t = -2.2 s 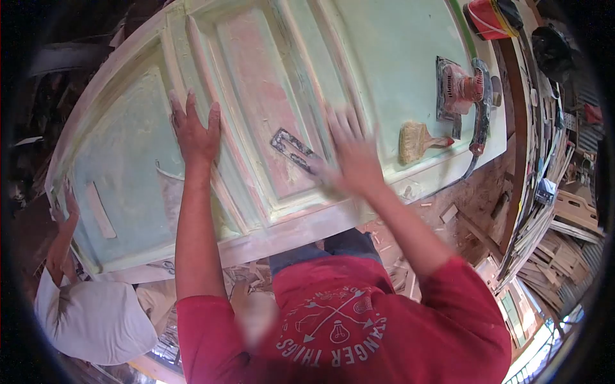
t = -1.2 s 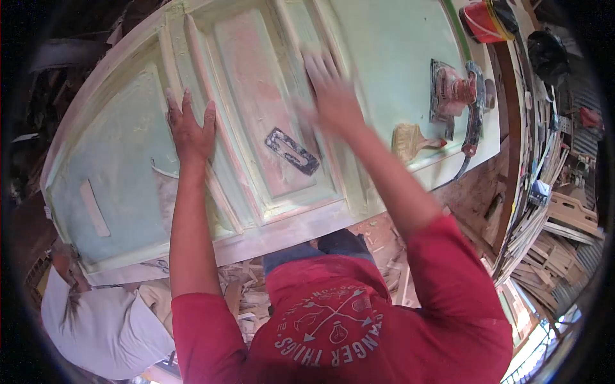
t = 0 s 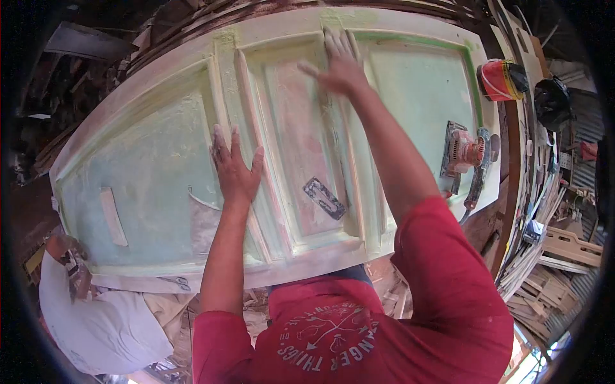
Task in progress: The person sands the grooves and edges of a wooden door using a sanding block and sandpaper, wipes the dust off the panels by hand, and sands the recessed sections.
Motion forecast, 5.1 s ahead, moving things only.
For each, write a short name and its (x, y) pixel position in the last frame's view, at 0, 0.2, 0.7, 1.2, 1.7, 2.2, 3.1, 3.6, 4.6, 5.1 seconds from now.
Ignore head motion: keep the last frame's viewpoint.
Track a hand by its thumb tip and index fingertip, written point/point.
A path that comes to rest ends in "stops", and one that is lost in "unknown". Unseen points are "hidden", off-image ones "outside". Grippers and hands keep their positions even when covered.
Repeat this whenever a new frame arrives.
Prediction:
small sandpaper sanding block: (335, 36) (358, 124) (350, 88) (361, 127) (359, 135) (358, 143) (335, 28) (344, 58) (344, 35) (341, 31)
right hand: (299, 70)/(330, 29) (324, 169)/(350, 117) (316, 133)/(345, 82) (421, 105)/(437, 91) (417, 74)/(437, 64) stops

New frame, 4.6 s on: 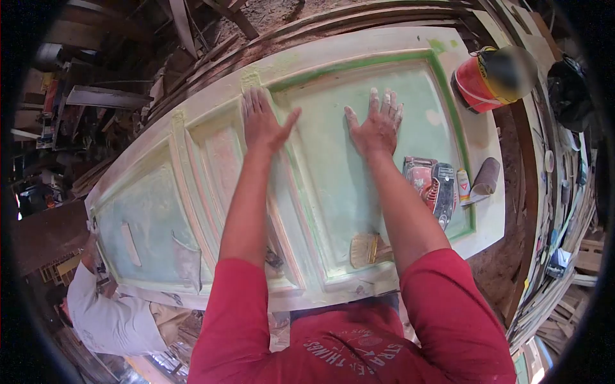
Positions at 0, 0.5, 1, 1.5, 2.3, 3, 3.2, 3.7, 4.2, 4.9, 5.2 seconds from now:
small sandpaper sanding block: (253, 96) (252, 92) (255, 103) (258, 116) (251, 89) (258, 111) (253, 94) (255, 96) (257, 112) (273, 169) (286, 210)
left hand: (300, 110)/(255, 86) (300, 110)/(256, 86) (304, 125)/(259, 99) (304, 131)/(258, 104) (298, 102)/(253, 79) (304, 130)/(261, 101) (300, 109)/(255, 84) (300, 109)/(256, 87) (306, 130)/(262, 105) (321, 188)/(277, 160) (333, 236)/(291, 205)

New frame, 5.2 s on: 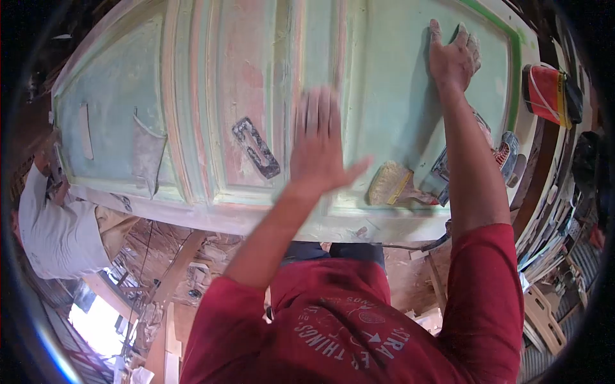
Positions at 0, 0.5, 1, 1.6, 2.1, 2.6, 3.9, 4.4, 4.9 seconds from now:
small sandpaper sanding block: (318, 99) (315, 141) (318, 112) (320, 95) hidden hidden hidden (319, 113) (311, 203)
left hand: (370, 155)/(330, 94) (366, 186)/(329, 126) (365, 161)/(327, 104) (370, 141)/(330, 85) (372, 25)/outside (386, 18)/outside outside (359, 152)/(329, 104) (349, 227)/(321, 188)

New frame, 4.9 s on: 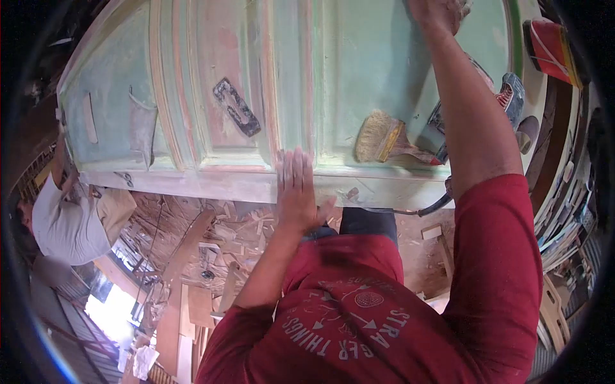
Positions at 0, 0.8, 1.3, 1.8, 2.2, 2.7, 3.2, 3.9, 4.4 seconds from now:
small sandpaper sanding block: (294, 160) (291, 115) (288, 81) (288, 89) (292, 147) (292, 155) (292, 159) (290, 101) (292, 130)
left hand: (337, 187)/(304, 143) (352, 87)/(301, 36) (346, 117)/(301, 68) (341, 123)/(298, 79) (336, 178)/(301, 139) (337, 179)/(302, 139) (338, 192)/(302, 150) (348, 141)/(300, 90) (341, 167)/(302, 121)

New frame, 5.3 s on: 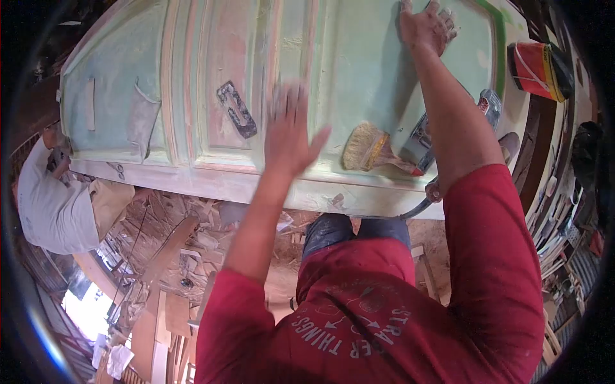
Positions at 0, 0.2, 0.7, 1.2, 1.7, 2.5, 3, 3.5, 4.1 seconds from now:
small sandpaper sanding block: (288, 96) (286, 153) (285, 159) (286, 132) (287, 102) (288, 85) (285, 128) (286, 144) (286, 134)
left hand: (328, 128)/(299, 86) (323, 185)/(295, 145) (321, 192)/(294, 153) (326, 166)/(294, 124) (329, 138)/(295, 95) (338, 126)/(298, 76) (332, 165)/(294, 120) (328, 177)/(294, 133) (332, 172)/(296, 125)

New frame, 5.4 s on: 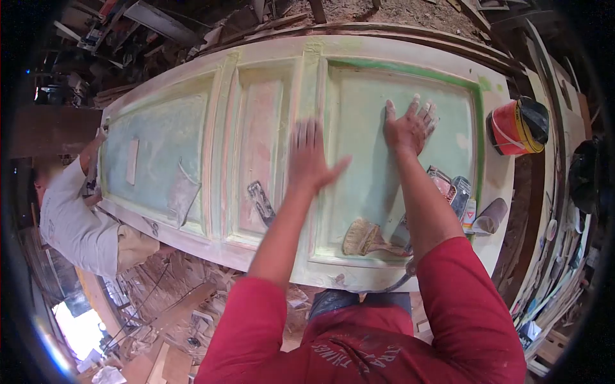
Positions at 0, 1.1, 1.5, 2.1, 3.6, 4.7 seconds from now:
small sandpaper sanding block: (307, 129) (305, 154) (306, 139) (307, 120) (309, 84) (302, 189)
left hand: (347, 157)/(312, 118) (342, 190)/(311, 147) (343, 175)/(312, 135) (344, 155)/(314, 114) (350, 116)/(315, 79) (338, 220)/(309, 182)

